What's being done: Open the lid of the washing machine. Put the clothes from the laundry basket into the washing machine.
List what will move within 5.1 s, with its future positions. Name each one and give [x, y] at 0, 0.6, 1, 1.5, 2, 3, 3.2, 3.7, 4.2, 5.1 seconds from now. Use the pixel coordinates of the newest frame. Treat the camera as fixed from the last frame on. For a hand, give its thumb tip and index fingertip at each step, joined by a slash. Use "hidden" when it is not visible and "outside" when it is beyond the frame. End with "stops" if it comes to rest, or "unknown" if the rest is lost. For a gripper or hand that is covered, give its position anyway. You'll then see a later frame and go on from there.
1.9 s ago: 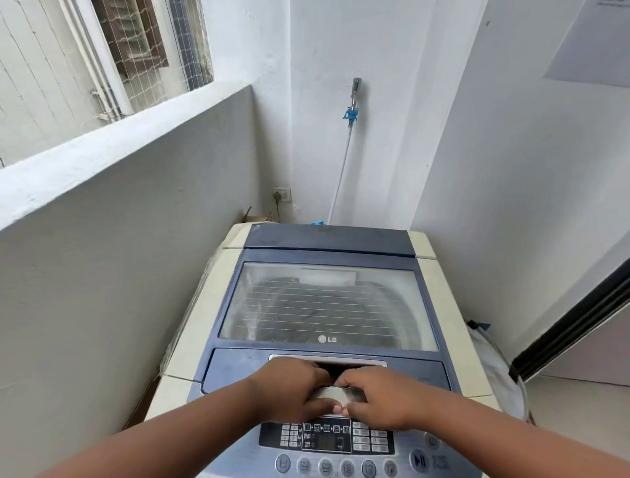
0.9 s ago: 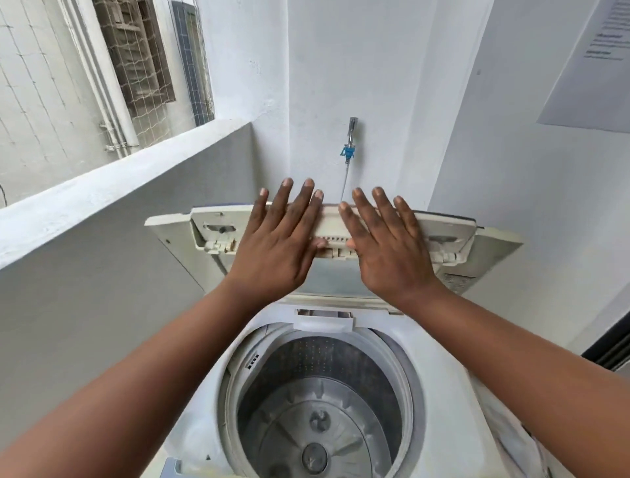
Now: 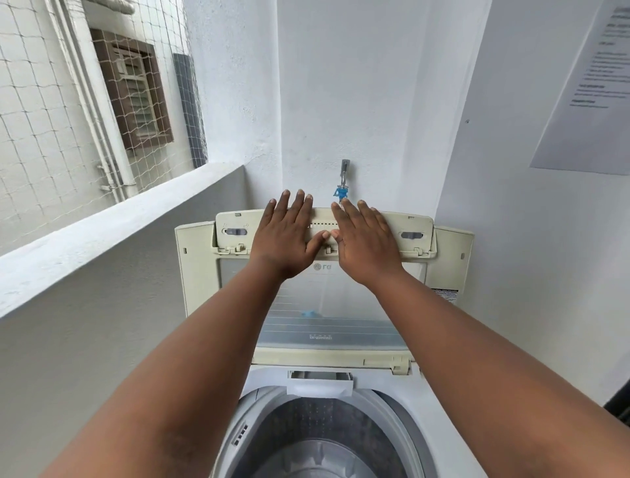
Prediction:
washing machine lid: [323, 288] [317, 299] [350, 295] stops
bundle of navy, blue and grey clothes: hidden hidden hidden outside outside outside outside outside [502, 472] [602, 331]
left hand: [325, 231]/[307, 195] [343, 257]/[319, 207] [511, 331]/[473, 252] outside/[620, 422] outside/[535, 434] outside/[461, 471] outside outside/[443, 460] [477, 443]/[477, 458] [598, 297]/[557, 276]
right hand: [338, 233]/[337, 206] [386, 258]/[391, 220] [520, 310]/[521, 264] outside outside/[593, 455] outside outside outside [529, 466]/[518, 463] [580, 318]/[552, 315]

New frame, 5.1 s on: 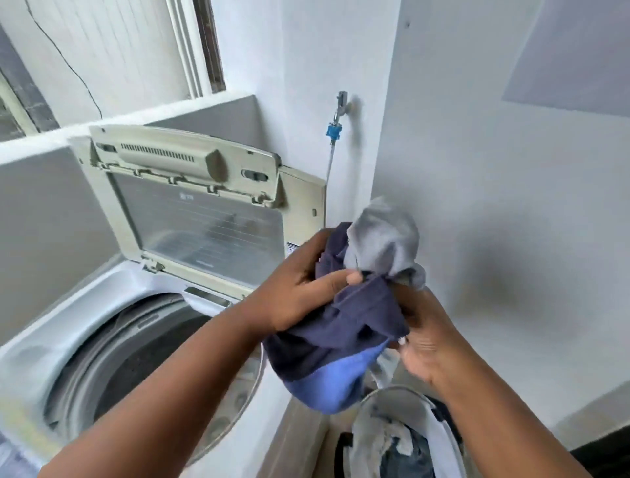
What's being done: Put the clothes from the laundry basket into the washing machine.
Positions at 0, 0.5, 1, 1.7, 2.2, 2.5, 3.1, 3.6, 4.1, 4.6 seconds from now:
bundle of navy, blue and grey clothes: [349, 310] [149, 295] [176, 387] [201, 433] stops
plain white garment: [392, 437] [392, 437] [392, 437] [392, 437] [392, 437] [392, 437] [392, 437] [377, 434] [394, 449] [412, 459]
left hand: [365, 269]/[365, 238] [118, 306]/[119, 252] [151, 371]/[158, 331] [307, 357]/[328, 317] [417, 424]/[419, 385] [405, 454]/[407, 421] [381, 474]/[378, 462] outside/[370, 461] [383, 450]/[386, 445] [401, 412]/[392, 428]
right hand: [368, 295]/[356, 286] [131, 291]/[138, 282] [173, 370]/[205, 329] [306, 352]/[316, 318] [447, 429]/[444, 407] [436, 466]/[434, 448] [394, 465]/[388, 446] [397, 442]/[393, 432] [413, 449]/[408, 450] [441, 449]/[432, 452]

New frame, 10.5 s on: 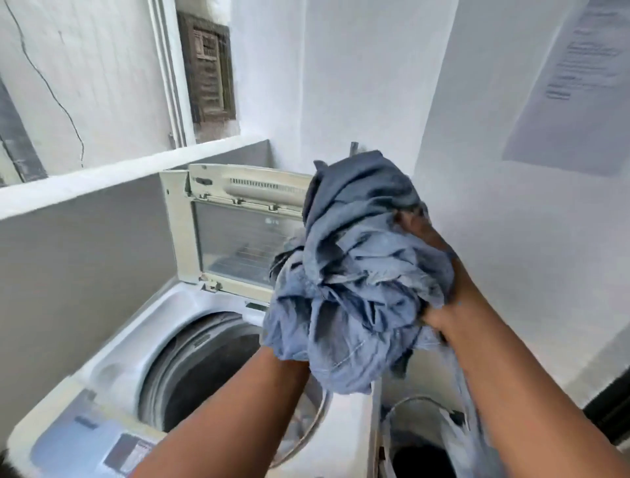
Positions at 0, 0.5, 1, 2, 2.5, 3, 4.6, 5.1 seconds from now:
blue-grey shirt: hidden [214, 343] [278, 410] stops
black garment: [421, 461] [421, 461] [421, 461] [421, 461] [421, 461] [427, 461] [436, 471] [451, 446]

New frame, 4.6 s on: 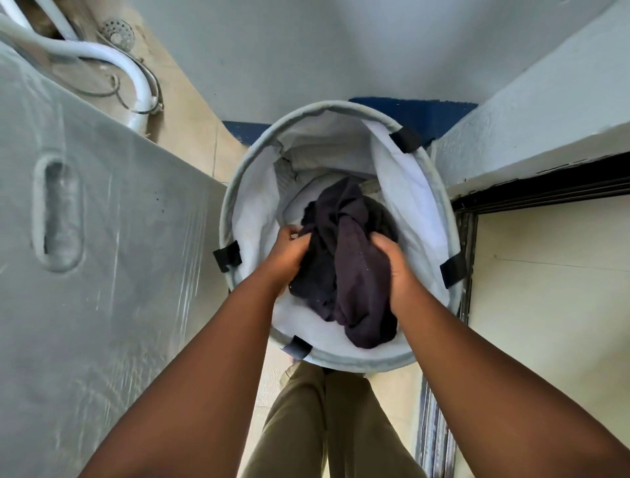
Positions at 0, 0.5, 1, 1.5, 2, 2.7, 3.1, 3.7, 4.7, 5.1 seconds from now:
black garment: [346, 261] [358, 259] [393, 251] hidden hidden hidden hidden hidden hidden hidden

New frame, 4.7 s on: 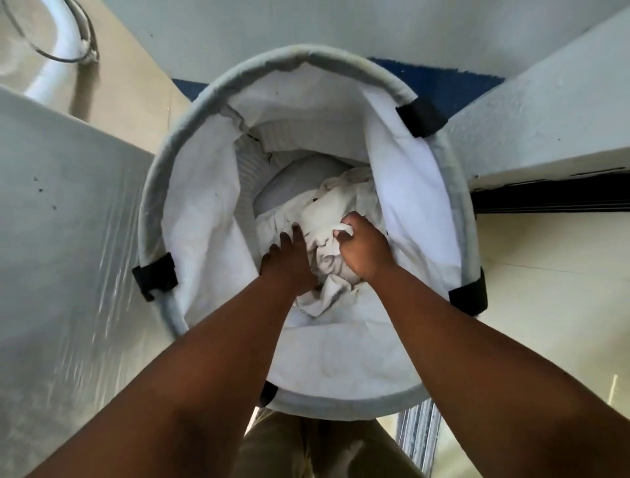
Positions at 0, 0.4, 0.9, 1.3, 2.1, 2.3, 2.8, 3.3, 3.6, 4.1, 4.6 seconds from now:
cream patterned cloth: [325, 232] [345, 247] [519, 130] hidden hidden hidden hidden hidden hidden hidden hidden
small white cloth: hidden hidden [328, 273] [328, 273] [328, 273] [328, 273] [328, 273] [328, 273] [328, 273] [320, 245] [492, 424]
left hand: [319, 278]/[293, 222] [335, 266]/[316, 224] unknown
right hand: [339, 232]/[341, 231] [398, 233]/[368, 235] unknown

